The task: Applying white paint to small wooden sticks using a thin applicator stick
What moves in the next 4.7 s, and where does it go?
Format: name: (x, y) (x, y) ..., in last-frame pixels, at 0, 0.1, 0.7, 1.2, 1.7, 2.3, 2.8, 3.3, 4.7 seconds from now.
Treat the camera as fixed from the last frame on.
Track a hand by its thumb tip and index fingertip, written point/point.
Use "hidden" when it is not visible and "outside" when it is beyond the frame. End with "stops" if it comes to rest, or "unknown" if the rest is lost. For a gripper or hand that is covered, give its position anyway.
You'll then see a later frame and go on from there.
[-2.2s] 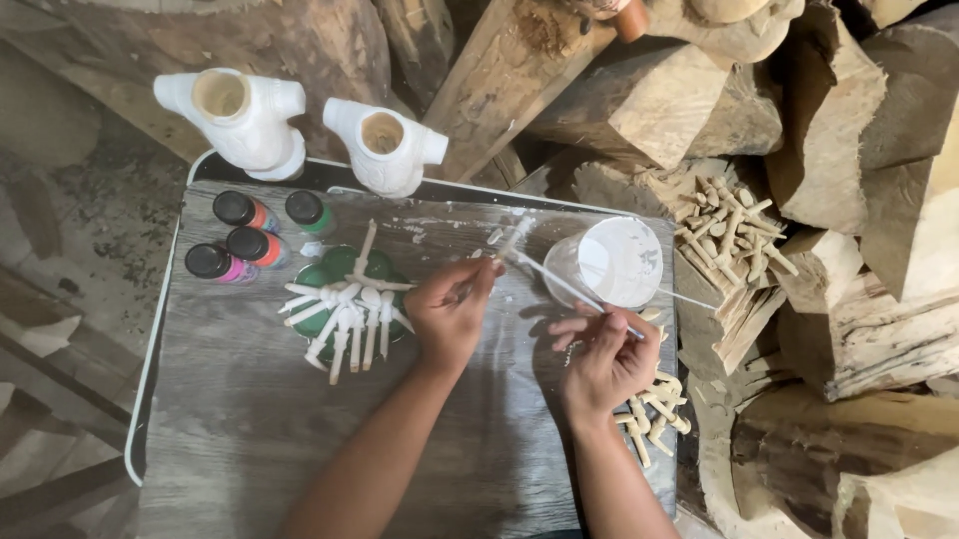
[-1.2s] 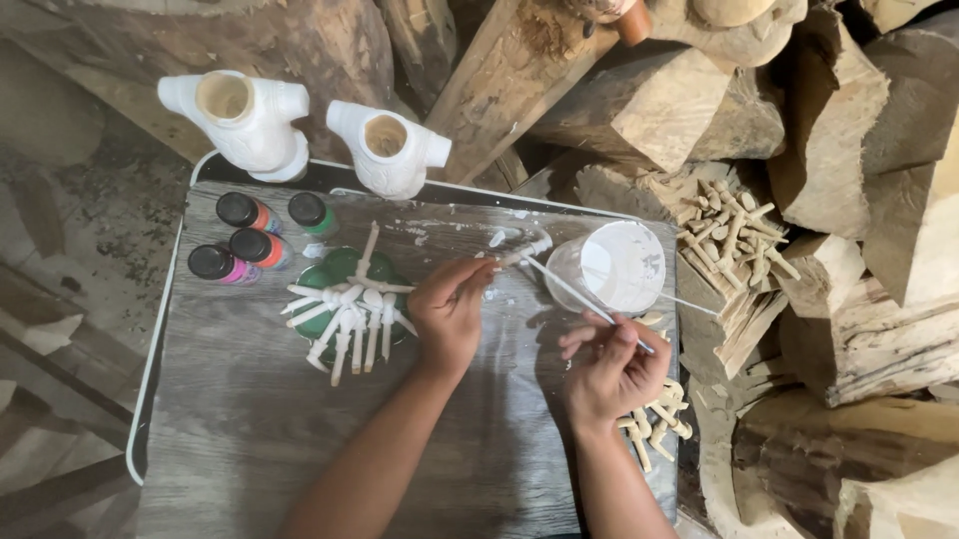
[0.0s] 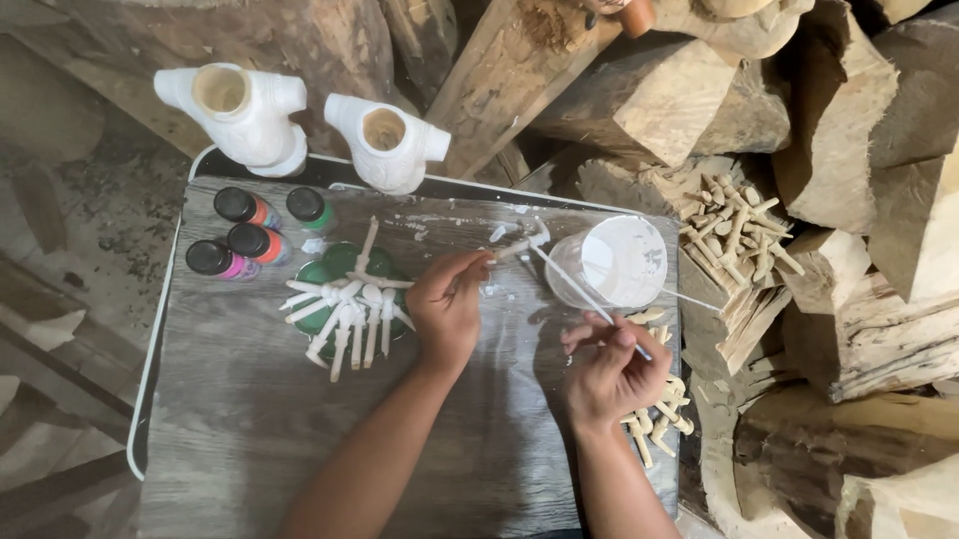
thin white applicator stick: (590, 301) (581, 302) (570, 310) (577, 299) (577, 303) (568, 306) (581, 299) stops
right hand: (633, 337)/(619, 326) (613, 338)/(604, 327) (602, 340)/(592, 330) (612, 332)/(601, 321) (612, 339)/(601, 325) (611, 337)/(596, 327) (622, 326)/(608, 315) (613, 326)/(600, 317) (604, 328)/(593, 319)

